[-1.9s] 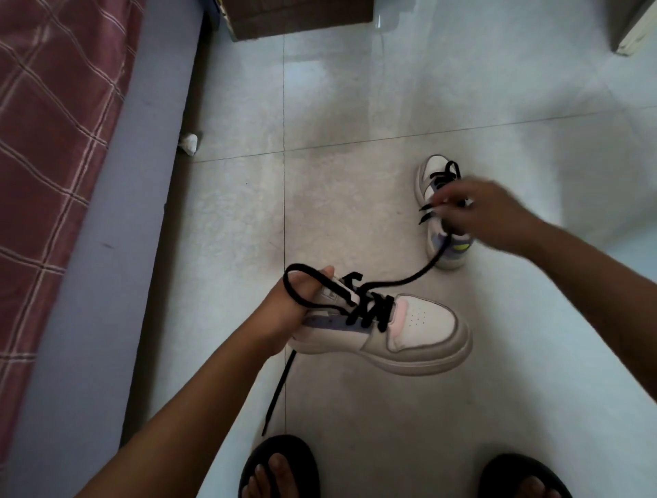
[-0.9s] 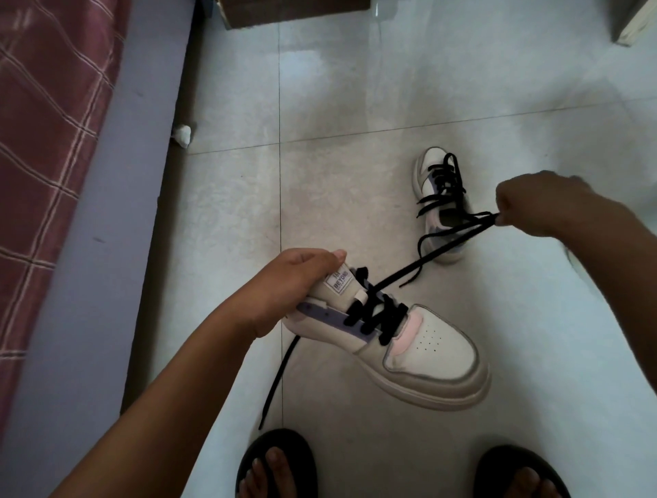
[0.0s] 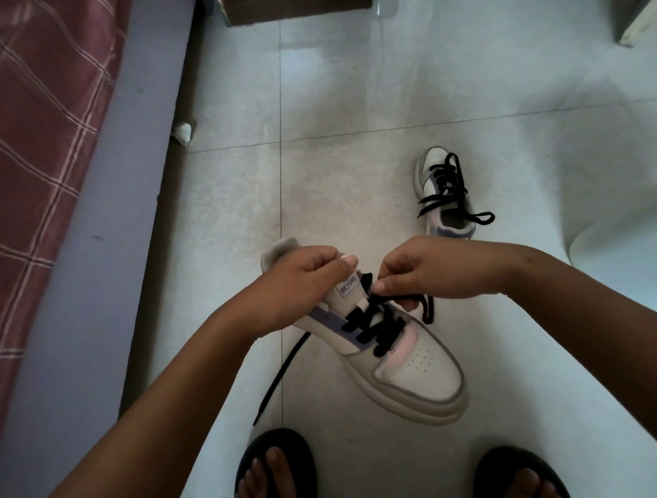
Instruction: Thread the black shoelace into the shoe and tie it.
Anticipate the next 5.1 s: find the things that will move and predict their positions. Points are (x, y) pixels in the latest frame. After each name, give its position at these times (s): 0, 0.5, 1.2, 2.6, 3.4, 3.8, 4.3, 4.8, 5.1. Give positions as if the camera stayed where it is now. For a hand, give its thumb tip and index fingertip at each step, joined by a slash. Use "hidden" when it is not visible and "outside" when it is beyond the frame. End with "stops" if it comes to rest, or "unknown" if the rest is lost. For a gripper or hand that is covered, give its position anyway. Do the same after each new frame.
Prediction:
white sneaker with pink and purple trim: (375, 337) (376, 321) (383, 317) (241, 354) (244, 354) (325, 321) (343, 318) (349, 306) (356, 301)
black shoelace: (378, 316) (379, 305) (379, 297) (296, 308) (309, 297) (319, 294) (334, 294) (343, 288) (353, 286)
left hand: (351, 254)/(343, 286) (349, 244)/(346, 274) (346, 251)/(348, 279) (254, 303)/(238, 324) (248, 288)/(237, 309) (308, 229)/(297, 258) (323, 225)/(318, 260) (323, 221)/(326, 251) (327, 220)/(329, 253)
right hand: (365, 289)/(380, 300) (363, 289)/(363, 287) (362, 259)/(366, 269) (493, 163)/(494, 160) (493, 143)/(502, 137) (353, 237)/(356, 229) (332, 271)/(339, 247) (345, 270)/(350, 247) (342, 272)/(346, 251)

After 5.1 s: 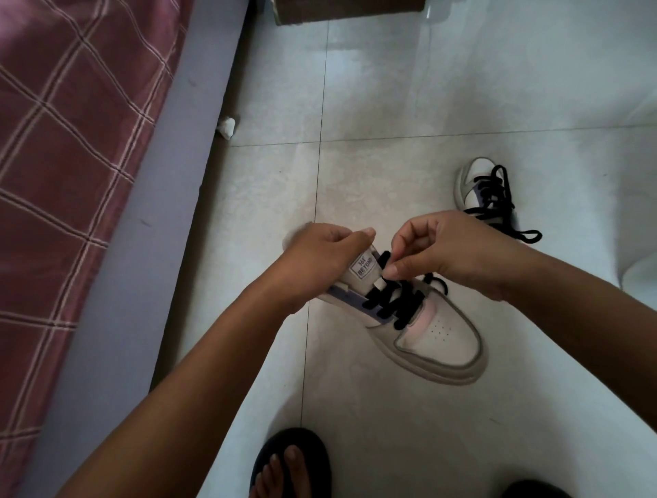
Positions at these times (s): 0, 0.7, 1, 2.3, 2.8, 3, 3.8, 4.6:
white sneaker with pink and purple trim: (395, 312) (361, 279) (360, 293) (357, 242) (346, 246) (356, 287) (377, 328) (377, 327)
black shoelace: (396, 297) (396, 261) (385, 282) (349, 242) (378, 287) (392, 304) (382, 301) (384, 303)
left hand: (373, 227)/(370, 260) (353, 221)/(365, 251) (343, 238)/(359, 260) (325, 252)/(340, 249) (317, 260)/(326, 253) (348, 292)/(356, 288) (370, 314)/(369, 303) (355, 352)/(364, 329)
right hand: (386, 281)/(391, 260) (376, 276)/(373, 251) (381, 270)/(376, 267) (356, 265)/(366, 273) (436, 350)/(447, 350) (467, 375)/(478, 371) (379, 314)/(397, 320) (393, 312)/(396, 325)

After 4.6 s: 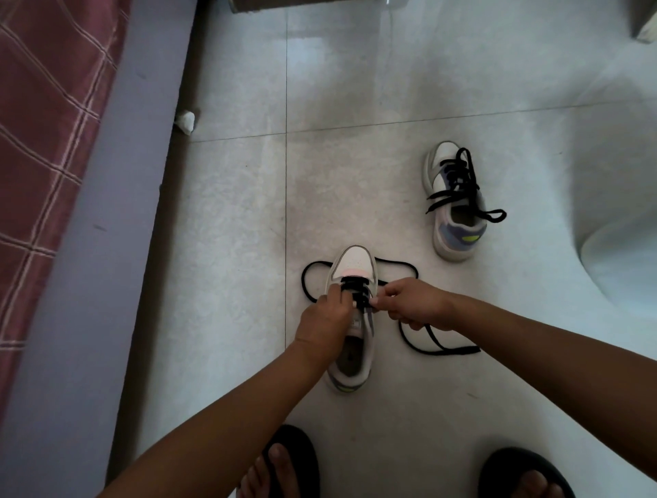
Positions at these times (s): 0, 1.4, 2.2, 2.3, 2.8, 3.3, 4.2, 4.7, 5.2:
white sneaker with pink and purple trim: (354, 316) (351, 317) (358, 319) (358, 319) (357, 317) (356, 317) (322, 302) (343, 292) (343, 292)
black shoelace: (359, 292) (354, 290) (364, 300) (364, 300) (361, 292) (371, 296) (356, 258) (322, 236) (314, 233)
left hand: (334, 343)/(341, 319) (340, 310)/(338, 306) (336, 334)/(345, 317) (334, 333)/(341, 317) (354, 308)/(346, 289) (337, 299)/(331, 300) (300, 242)/(285, 261) (199, 114)/(216, 143) (12, 22)/(75, 59)
right hand: (369, 300)/(373, 312) (359, 299)/(366, 301) (386, 314)/(386, 318) (383, 312)/(382, 317) (369, 302)/(375, 314) (410, 294)/(418, 312) (555, 172)/(556, 190) (602, 138)/(542, 145) (484, 115)/(465, 130)

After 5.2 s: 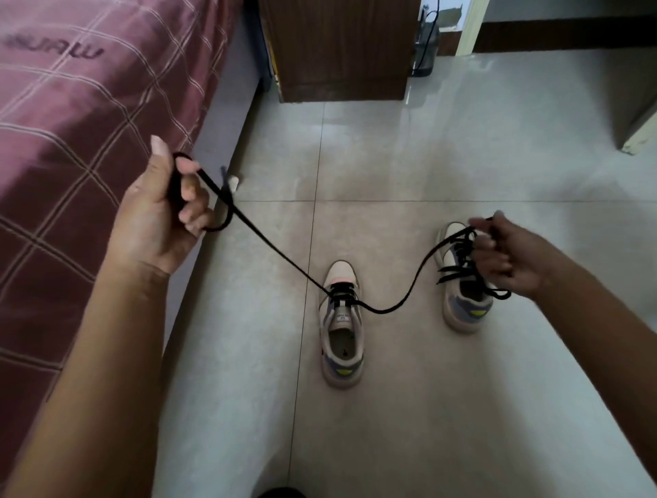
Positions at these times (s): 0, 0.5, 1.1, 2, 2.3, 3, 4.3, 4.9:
white sneaker with pink and purple trim: (342, 323) (342, 323) (342, 323) (342, 323) (342, 323) (342, 323) (356, 350) (355, 350)
black shoelace: (344, 297) (342, 297) (357, 327) stops
left hand: (164, 138)/(200, 164) (312, 302)/(324, 314) (319, 329)/(326, 324) (316, 321)/(319, 317) (335, 330)/(327, 327) (328, 333)/(325, 330) (334, 335)/(329, 328) (348, 338)/(344, 330)
right hand: (488, 211)/(473, 223) (374, 298)/(362, 311) (387, 331)/(385, 332) (377, 337)/(383, 335) (374, 342)/(380, 341) (363, 346)/(368, 340) (365, 347)/(362, 343) (355, 343)/(356, 338)

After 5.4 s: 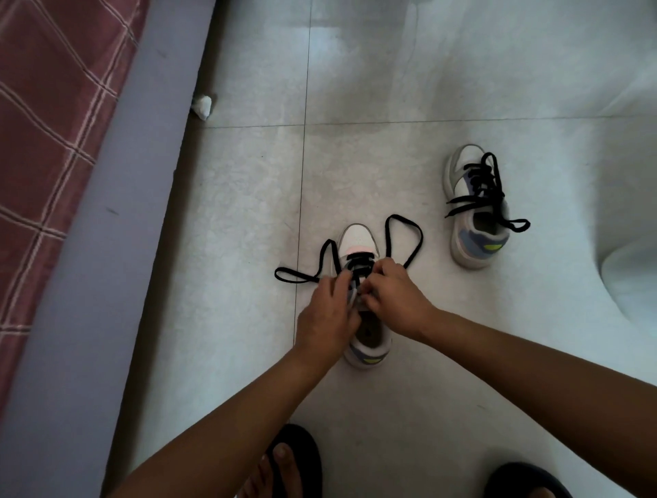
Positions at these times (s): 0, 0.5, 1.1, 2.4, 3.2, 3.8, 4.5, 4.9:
white sneaker with pink and purple trim: (362, 296) (363, 291) (367, 293) (361, 275) (360, 272) (361, 275) stops
black shoelace: (360, 265) (357, 261) (362, 263) (365, 259) (365, 269) (368, 292) (371, 316) (370, 313)
left hand: (355, 304)/(344, 272) (357, 287)/(355, 281) (358, 284)/(358, 276) (344, 291)/(345, 301) (366, 313)/(330, 274) unknown
right hand: (363, 289)/(363, 283) (375, 290)/(375, 284) (364, 282)/(363, 279) (395, 329)/(388, 330) (368, 288)/(359, 310) unknown

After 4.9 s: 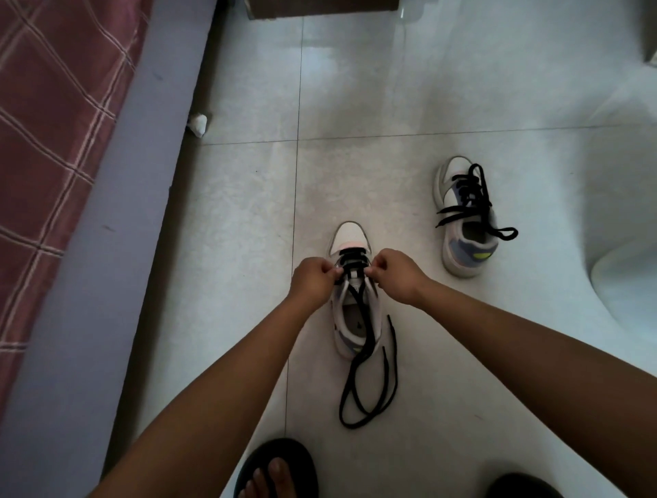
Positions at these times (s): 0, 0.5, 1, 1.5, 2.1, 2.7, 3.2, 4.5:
black shoelace: (363, 323) (363, 326) (362, 332) (365, 314) (377, 321) (377, 321) (375, 318) (377, 323)
left hand: (339, 267)/(336, 276) (332, 275)/(344, 275) (360, 324)/(332, 290) (371, 304)/(335, 281) (380, 316)/(333, 285) (379, 319)/(329, 293) (346, 271)/(338, 286) (348, 316)/(334, 296)
right hand: (365, 266)/(372, 273) (367, 269)/(373, 275) (355, 313)/(365, 329) (365, 319)/(356, 338) (376, 297)/(381, 310) (362, 275)/(368, 285) (359, 272)/(369, 275) (375, 347)/(372, 343)

